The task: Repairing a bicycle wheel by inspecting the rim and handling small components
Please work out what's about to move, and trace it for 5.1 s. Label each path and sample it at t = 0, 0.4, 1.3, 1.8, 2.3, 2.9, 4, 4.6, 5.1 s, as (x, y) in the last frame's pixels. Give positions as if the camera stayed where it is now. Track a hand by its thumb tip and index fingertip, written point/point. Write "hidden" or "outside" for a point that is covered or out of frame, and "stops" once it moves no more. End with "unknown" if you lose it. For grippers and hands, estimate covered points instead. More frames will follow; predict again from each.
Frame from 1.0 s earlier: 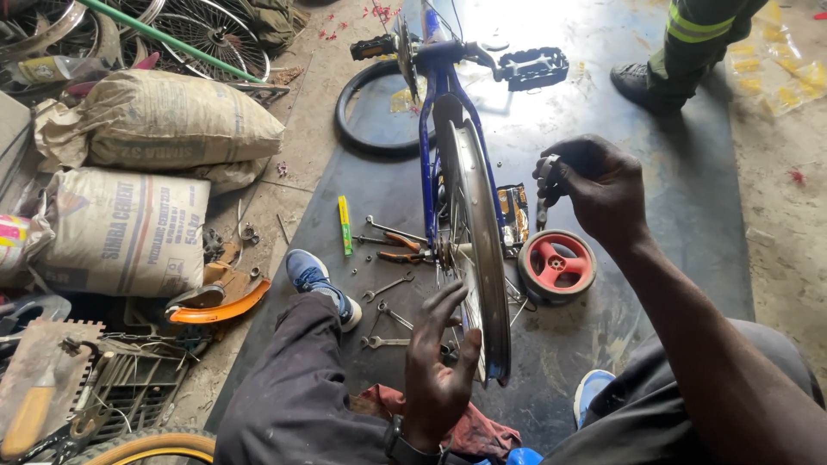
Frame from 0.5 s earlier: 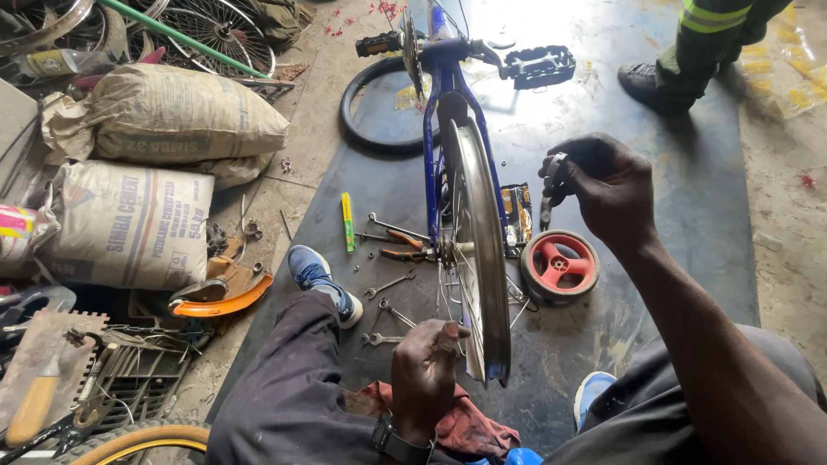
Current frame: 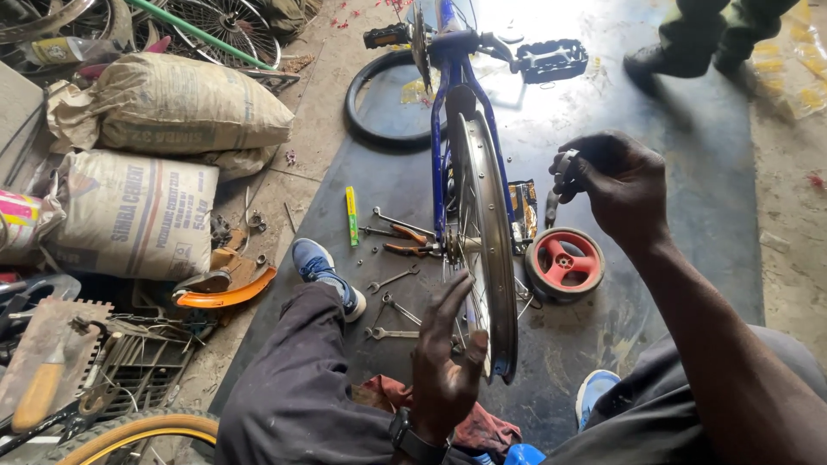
silver spoked bicycle wheel rim: (483, 242) (484, 241) (478, 240) (491, 235) (487, 242) (488, 242) (487, 241) (497, 232) (494, 236)
small round metal spoke wrench: (565, 164) (563, 165) (568, 161) (582, 160) (571, 167) (559, 169) (565, 166) stops
left hand: (478, 333)/(472, 284) (482, 334)/(500, 322) (488, 334)/(497, 337) (476, 317)/(483, 289) (494, 332)/(495, 300) (484, 325)/(495, 334) (500, 335)/(502, 307) (479, 254)/(484, 231) (470, 273)/(481, 252)
right hand: (566, 155)/(564, 157) (562, 157)/(563, 152) (571, 155)/(572, 152) (588, 154)/(584, 151) (573, 158)/(573, 154) (560, 159)/(559, 160) (568, 157)/(568, 157) stops

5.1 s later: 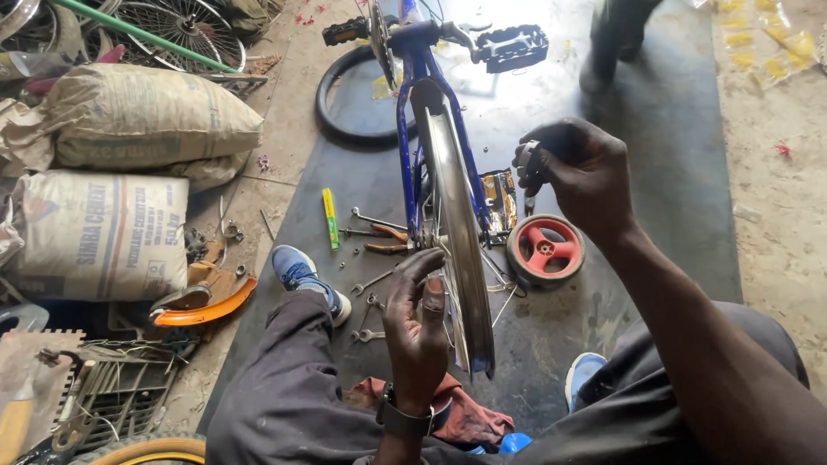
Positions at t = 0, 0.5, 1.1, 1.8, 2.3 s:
left hand: (433, 280)/(446, 256) (452, 294)/(451, 249) (411, 241)/(399, 198) (426, 276)/(446, 255) (446, 292)/(445, 240)

